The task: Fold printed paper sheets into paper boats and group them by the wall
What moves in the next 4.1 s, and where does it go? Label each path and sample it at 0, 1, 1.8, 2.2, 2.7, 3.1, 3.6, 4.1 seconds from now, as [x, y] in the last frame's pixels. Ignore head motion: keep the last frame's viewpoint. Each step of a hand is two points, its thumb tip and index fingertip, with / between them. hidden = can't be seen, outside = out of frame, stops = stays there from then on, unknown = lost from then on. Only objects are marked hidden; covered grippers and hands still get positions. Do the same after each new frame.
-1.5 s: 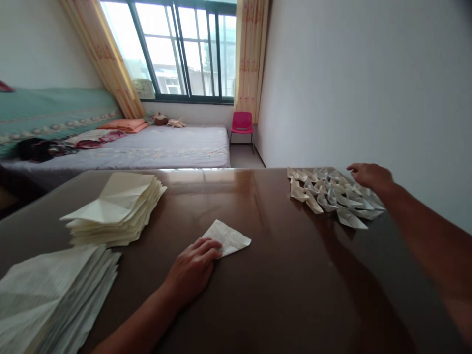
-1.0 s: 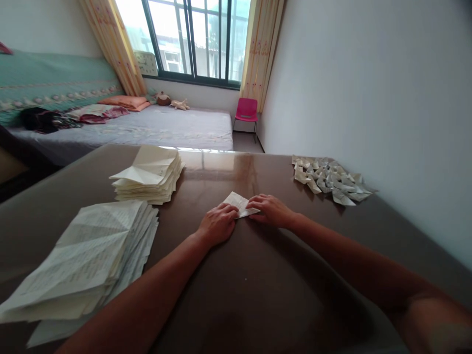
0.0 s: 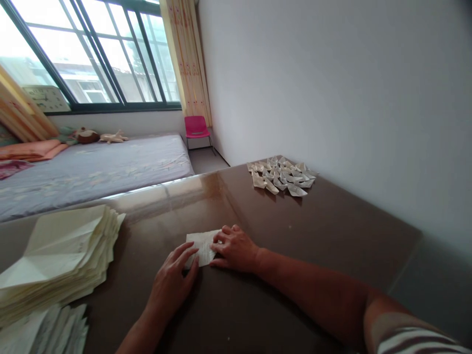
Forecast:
left hand: [197, 260]/[198, 250] [209, 272]/[214, 254] [201, 259]/[201, 247] [202, 258]/[204, 246] [202, 259]/[202, 242] [203, 259]/[205, 243] [210, 266]/[215, 249] [210, 263]/[217, 249]
right hand: [209, 267]/[212, 249] [218, 257]/[214, 255] [214, 253]/[219, 252] [214, 257]/[213, 247] [213, 253]/[215, 251] [215, 253]/[218, 252] [220, 240]/[217, 243] [219, 253]/[218, 251]

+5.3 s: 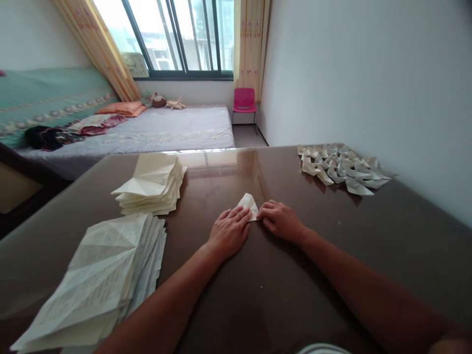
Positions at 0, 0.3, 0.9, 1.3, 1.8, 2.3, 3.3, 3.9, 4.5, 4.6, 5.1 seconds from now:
small folded printed paper sheet: [247, 208] [248, 207] [245, 208] [245, 204] [249, 202] [249, 215] [251, 221] [250, 220] [247, 220] stops
left hand: [250, 226]/[254, 214] [250, 223]/[254, 215] [246, 222]/[247, 214] [242, 217]/[238, 206] [247, 222]/[253, 212] [247, 224]/[251, 222] [239, 219]/[249, 219] [239, 224]/[247, 216] [245, 233]/[245, 228] [247, 236]/[245, 228] [234, 229]/[240, 231]
right hand: [264, 218]/[258, 220] [254, 207]/[253, 198] [253, 217]/[251, 213] [257, 210]/[252, 202] [252, 212]/[254, 197] [257, 209]/[257, 193] [260, 204]/[256, 198] [256, 214]/[252, 215] [257, 232]/[250, 224] [257, 230]/[253, 226] [257, 219]/[255, 221]

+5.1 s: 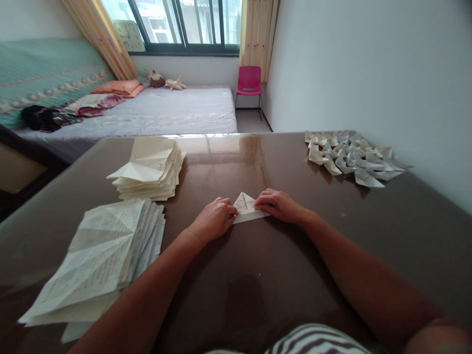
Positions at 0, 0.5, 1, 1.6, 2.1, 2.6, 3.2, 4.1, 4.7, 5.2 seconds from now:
small folded printed paper sheet: [246, 208] [246, 209] [247, 208] [248, 208] [246, 208] [245, 206] [246, 207] [259, 186] [247, 200] [245, 201]
left hand: [234, 217]/[239, 219] [235, 208]/[232, 210] [244, 215]/[248, 206] [243, 219]/[249, 214] [233, 218]/[232, 221] [243, 223]/[246, 217] [237, 221]/[236, 224] [245, 212]/[246, 199] [240, 210]/[241, 212] [230, 200]/[229, 207]
right hand: [258, 208]/[255, 210] [256, 205]/[259, 205] [256, 204]/[260, 204] [256, 204]/[253, 203] [259, 209]/[259, 211] [258, 216]/[250, 214] [263, 205]/[267, 208] [262, 198]/[257, 192] [252, 209]/[247, 205] [251, 209]/[242, 205]

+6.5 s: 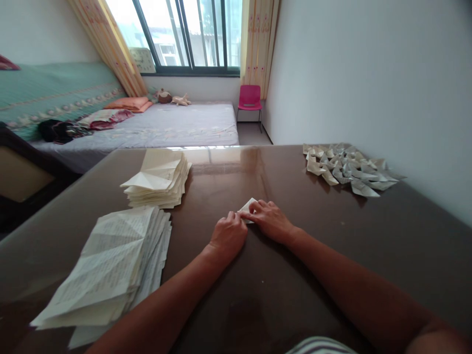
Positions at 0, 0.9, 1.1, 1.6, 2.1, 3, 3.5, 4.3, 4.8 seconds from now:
small folded printed paper sheet: [249, 210] [260, 210] [261, 210] [259, 211] [259, 211] [258, 212] [259, 211] [260, 212] [254, 213]
left hand: [239, 226]/[241, 220] [261, 223]/[263, 214] [268, 229]/[272, 214] [269, 231]/[271, 215] [269, 230]/[271, 215] [268, 229]/[272, 215] [267, 228]/[269, 213] [260, 226]/[264, 214] [231, 223]/[236, 214]
right hand: [251, 219]/[239, 213] [275, 206]/[273, 205] [276, 209]/[273, 207] [273, 212]/[273, 210] [273, 216]/[271, 207] [272, 214]/[272, 208] [280, 215]/[272, 206] [275, 226]/[274, 221] [273, 226]/[269, 213]

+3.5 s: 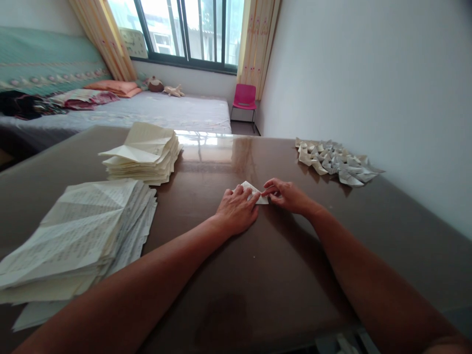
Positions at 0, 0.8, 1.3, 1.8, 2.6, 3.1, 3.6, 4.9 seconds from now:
left hand: [259, 208]/[261, 195] [252, 207]/[257, 197] [222, 203]/[227, 196] [229, 200]/[229, 204] [227, 200]/[231, 202] [235, 205]/[231, 203] [233, 206]/[233, 201] [235, 195]/[230, 198]
right hand: [272, 198]/[265, 190] [267, 208]/[266, 204] [265, 208]/[261, 196] [263, 207]/[260, 197] [272, 204]/[269, 207] [271, 202]/[269, 202] [271, 202]/[272, 207] [262, 194]/[260, 196]

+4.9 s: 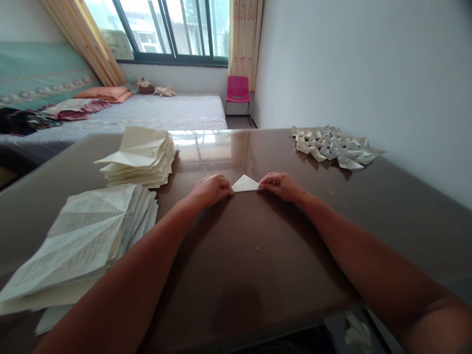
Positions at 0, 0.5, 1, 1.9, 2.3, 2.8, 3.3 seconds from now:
left hand: [233, 190]/[229, 194] [232, 185]/[228, 191] [234, 184]/[228, 192] [241, 192]/[248, 185] [242, 197]/[250, 192] [238, 197]/[243, 196] [238, 197]/[247, 191]
right hand: [260, 186]/[259, 188] [260, 185]/[260, 185] [260, 185]/[260, 185] [260, 186]/[260, 184] [261, 185]/[256, 181] [265, 196]/[256, 192] [269, 193]/[265, 192]

